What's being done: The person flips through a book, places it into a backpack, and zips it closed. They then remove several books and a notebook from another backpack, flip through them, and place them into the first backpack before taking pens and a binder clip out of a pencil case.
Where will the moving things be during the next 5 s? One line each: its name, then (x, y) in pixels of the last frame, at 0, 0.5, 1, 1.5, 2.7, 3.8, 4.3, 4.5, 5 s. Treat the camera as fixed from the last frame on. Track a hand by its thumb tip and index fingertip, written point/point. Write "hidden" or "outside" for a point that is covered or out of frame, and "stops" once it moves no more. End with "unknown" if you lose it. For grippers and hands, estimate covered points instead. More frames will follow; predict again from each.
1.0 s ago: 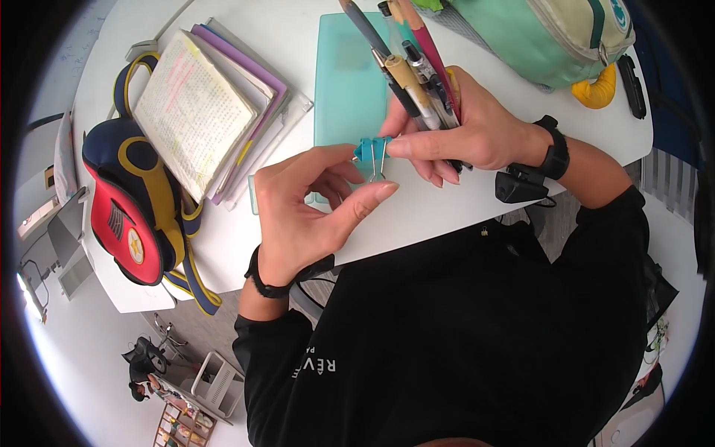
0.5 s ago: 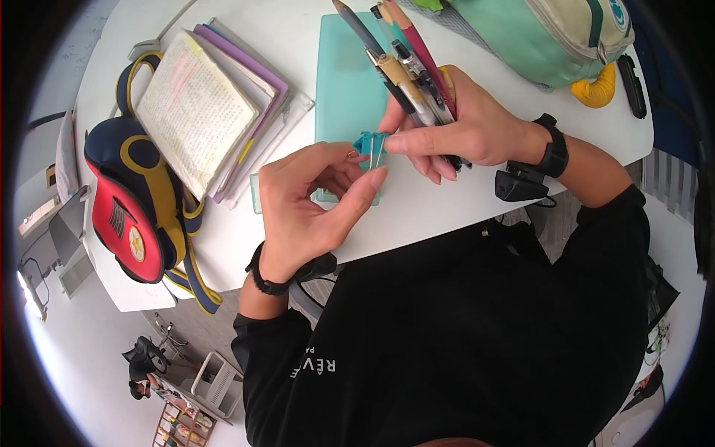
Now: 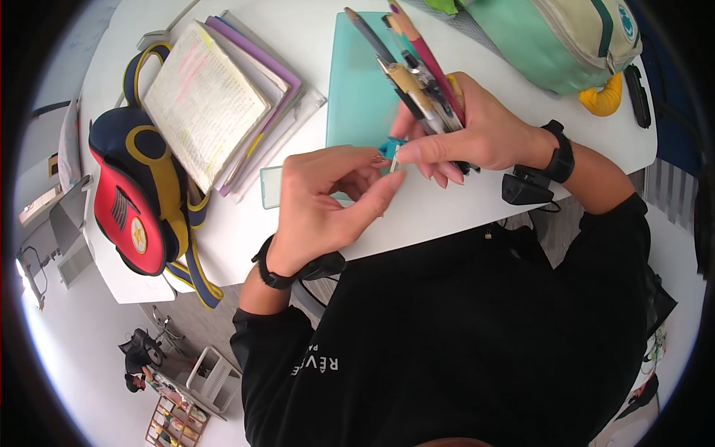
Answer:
teal binder clip: (392, 150) (395, 123) (401, 112) (399, 120) (402, 158) (350, 111) (371, 186) stops
bunch of pens and pencils: (420, 84) (439, 67) (447, 80) (454, 57) (433, 62) (436, 64) (441, 67) (443, 57) (435, 52)
left hand: (395, 178)/(383, 172) (428, 270)/(414, 248) (428, 331)/(433, 323) (413, 168)/(390, 150) (397, 174)/(395, 158) (356, 138)/(338, 93) (360, 212)/(361, 183) (354, 210)/(360, 178) (318, 207)/(307, 169)
right hand: (403, 154)/(402, 143) (406, 121)/(411, 124) (410, 112)/(415, 113) (414, 123)/(409, 121) (416, 137)/(413, 137) (406, 120)/(407, 115) (415, 96)/(408, 95) (413, 77)/(409, 76) (409, 86)/(407, 79)

